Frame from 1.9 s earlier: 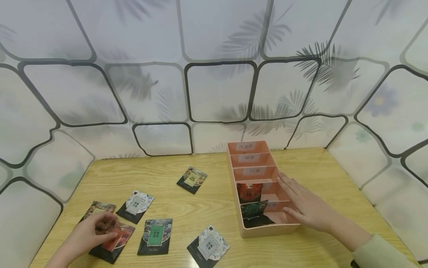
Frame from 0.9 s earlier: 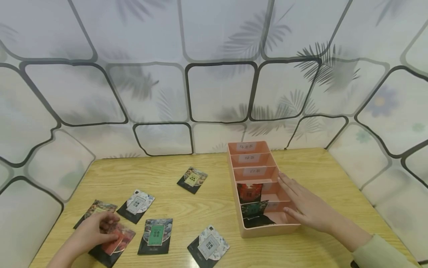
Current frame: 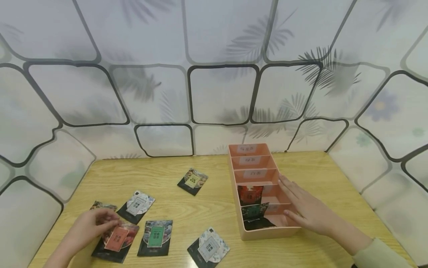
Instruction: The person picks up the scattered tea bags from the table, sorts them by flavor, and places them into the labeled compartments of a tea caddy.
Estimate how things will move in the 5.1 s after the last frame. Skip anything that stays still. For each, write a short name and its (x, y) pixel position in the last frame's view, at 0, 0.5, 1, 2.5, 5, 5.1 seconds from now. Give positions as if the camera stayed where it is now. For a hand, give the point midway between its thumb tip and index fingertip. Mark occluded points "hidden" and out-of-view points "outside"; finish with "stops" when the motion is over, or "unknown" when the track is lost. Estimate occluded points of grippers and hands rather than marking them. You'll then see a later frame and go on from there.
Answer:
red and black tea bag: (117, 240) (121, 229) (136, 212) (214, 181) hidden (251, 196)
left hand: (120, 221) (124, 211) (139, 197) (213, 171) unknown

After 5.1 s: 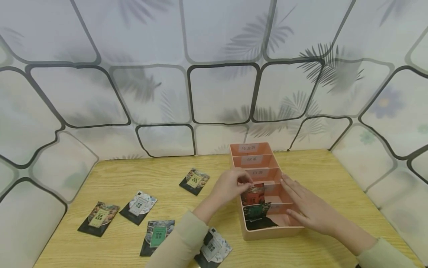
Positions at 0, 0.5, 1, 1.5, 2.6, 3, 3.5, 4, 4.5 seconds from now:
left hand: (252, 184) (228, 171) (193, 165) (165, 168) (145, 189) (143, 193) (144, 197) (143, 195) (145, 186)

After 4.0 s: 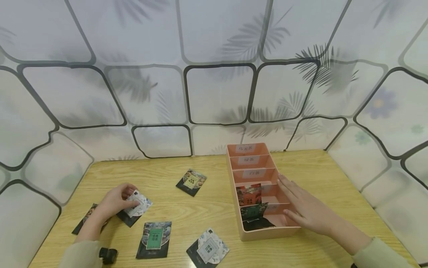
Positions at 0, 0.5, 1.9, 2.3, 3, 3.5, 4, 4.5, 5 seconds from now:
white and black tea bag: (134, 208) (137, 203) (191, 171) (209, 164) (239, 159) (250, 166) (246, 168) (246, 175) (245, 177)
left hand: (139, 196) (142, 188) (191, 160) (208, 153) (236, 149) (247, 156) (242, 163) (241, 169) (241, 167)

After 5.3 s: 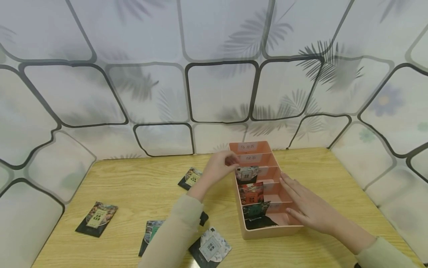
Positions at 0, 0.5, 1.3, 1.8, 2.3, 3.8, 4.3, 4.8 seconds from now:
white and black tea bag: (211, 249) (211, 249) (211, 249) (211, 249) (211, 249) (210, 247) (213, 235) (217, 210)
left hand: (239, 163) (232, 165) (213, 195) (212, 212) (214, 230) (213, 238) (215, 227) unknown

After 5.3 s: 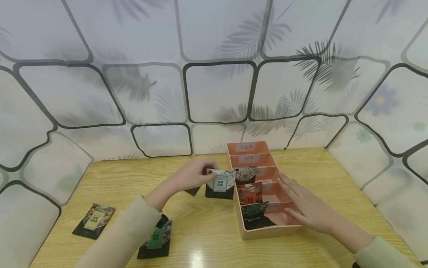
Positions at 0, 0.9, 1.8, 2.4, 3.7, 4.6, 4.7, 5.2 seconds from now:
white and black tea bag: (220, 184) (251, 160) (247, 175) stops
left hand: (218, 176) (247, 152) (248, 166) (246, 164) (210, 169) (175, 185) (171, 188) (164, 203)

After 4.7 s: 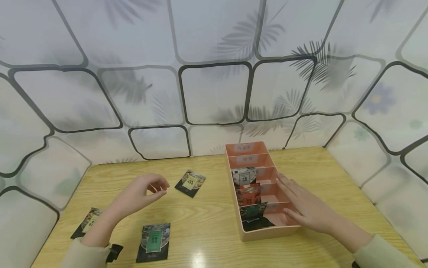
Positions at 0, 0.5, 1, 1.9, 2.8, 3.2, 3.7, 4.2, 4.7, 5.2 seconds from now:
green and black tea bag: (154, 242) (154, 242) (154, 242) (153, 237) (157, 227) (161, 220) (168, 202) (182, 184) (205, 168) (223, 155)
left hand: (169, 190) (162, 206) (160, 216) (158, 231) (163, 219) (166, 208) (172, 192) (186, 174) (208, 158) (225, 145)

